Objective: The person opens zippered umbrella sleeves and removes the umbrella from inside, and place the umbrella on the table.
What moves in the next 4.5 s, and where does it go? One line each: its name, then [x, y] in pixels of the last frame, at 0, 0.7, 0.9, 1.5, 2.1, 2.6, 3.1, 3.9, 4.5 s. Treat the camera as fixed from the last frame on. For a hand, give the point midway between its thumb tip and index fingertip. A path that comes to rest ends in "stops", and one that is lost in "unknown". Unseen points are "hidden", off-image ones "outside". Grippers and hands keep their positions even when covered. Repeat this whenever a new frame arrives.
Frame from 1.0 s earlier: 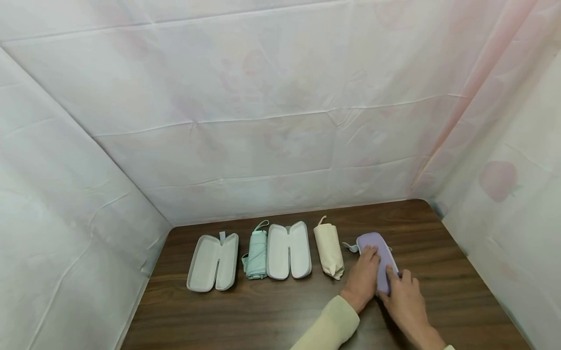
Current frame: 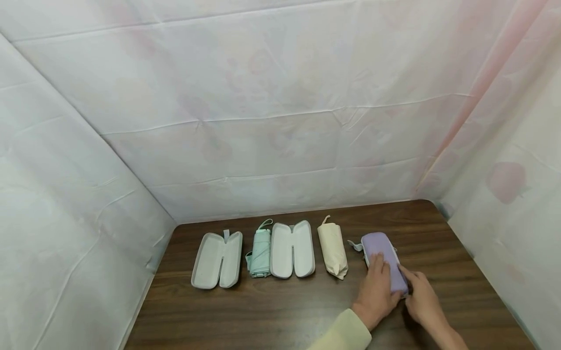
left hand: [396, 280] [399, 281] [399, 281] [400, 280] [401, 279] [402, 288] [397, 282] [379, 273] [372, 271]

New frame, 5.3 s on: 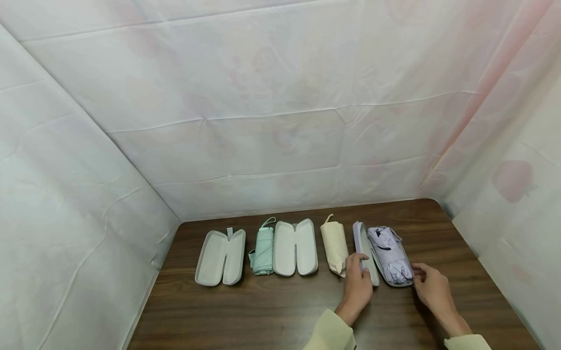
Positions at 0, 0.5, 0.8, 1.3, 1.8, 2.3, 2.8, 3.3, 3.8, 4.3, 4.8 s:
folded lavender umbrella: [390, 255] [390, 255] [388, 253] [388, 253] [387, 253] [387, 251] [389, 250] [392, 247] [392, 243] [402, 238] [415, 239]
right hand: [417, 275] [399, 264] [392, 266] [395, 266] [396, 270] [398, 265] [402, 262] [407, 260] [407, 257] [417, 253] [429, 251]

